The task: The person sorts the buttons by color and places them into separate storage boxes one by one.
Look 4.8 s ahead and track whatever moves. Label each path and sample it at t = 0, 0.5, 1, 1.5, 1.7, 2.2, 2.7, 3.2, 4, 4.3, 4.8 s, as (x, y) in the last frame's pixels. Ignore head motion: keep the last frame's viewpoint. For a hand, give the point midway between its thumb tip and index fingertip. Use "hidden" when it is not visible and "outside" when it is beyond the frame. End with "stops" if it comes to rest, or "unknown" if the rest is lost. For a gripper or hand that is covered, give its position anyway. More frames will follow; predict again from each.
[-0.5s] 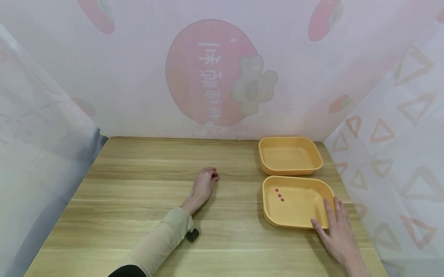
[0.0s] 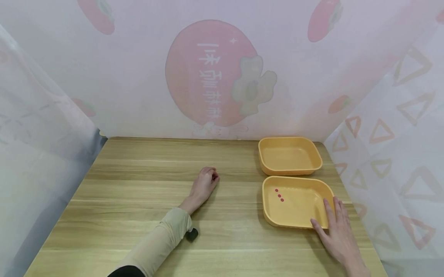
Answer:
small pink button: hidden hidden hidden hidden hidden hidden (225, 175) (234, 176) (247, 176) (256, 178) (269, 181)
left hand: (210, 177) (211, 176) (211, 175) (210, 176) (211, 176) (213, 174) (219, 175) (227, 175) (241, 177) (249, 179) (261, 182)

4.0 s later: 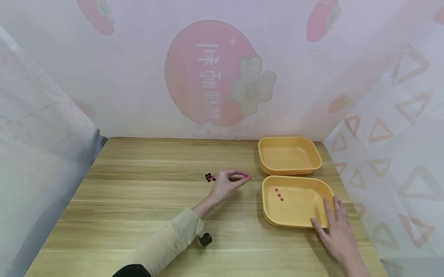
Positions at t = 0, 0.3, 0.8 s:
small pink button: (246, 176) (255, 178) (268, 181)
left hand: (241, 177) (248, 179) (261, 181)

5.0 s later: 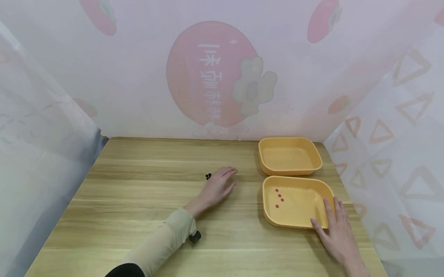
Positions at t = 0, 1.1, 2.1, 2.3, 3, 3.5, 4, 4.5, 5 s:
left hand: (229, 176) (207, 177) (204, 178) (204, 178) (205, 178) (205, 178) (204, 174) stops

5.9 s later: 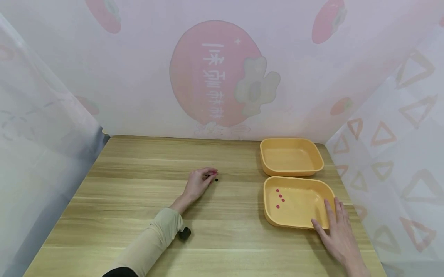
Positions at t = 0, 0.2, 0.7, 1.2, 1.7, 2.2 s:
small pink button: (215, 173) (217, 174) (224, 172) (230, 170) (240, 169) (251, 169)
left hand: (209, 173) (211, 173) (218, 172) (225, 171) (234, 170) (246, 171)

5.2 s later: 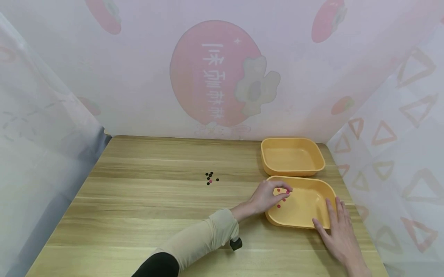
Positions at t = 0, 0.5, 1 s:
small pink button: (288, 192) (278, 190) (278, 190)

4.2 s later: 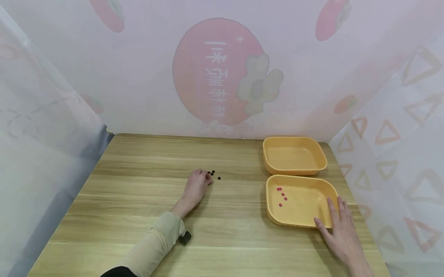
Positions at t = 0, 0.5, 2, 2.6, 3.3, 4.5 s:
small pink button: (207, 177) (206, 178) (209, 175) (216, 171) (219, 168) (238, 165)
left hand: (204, 180) (203, 180) (203, 175) (210, 172) (214, 168) (232, 166)

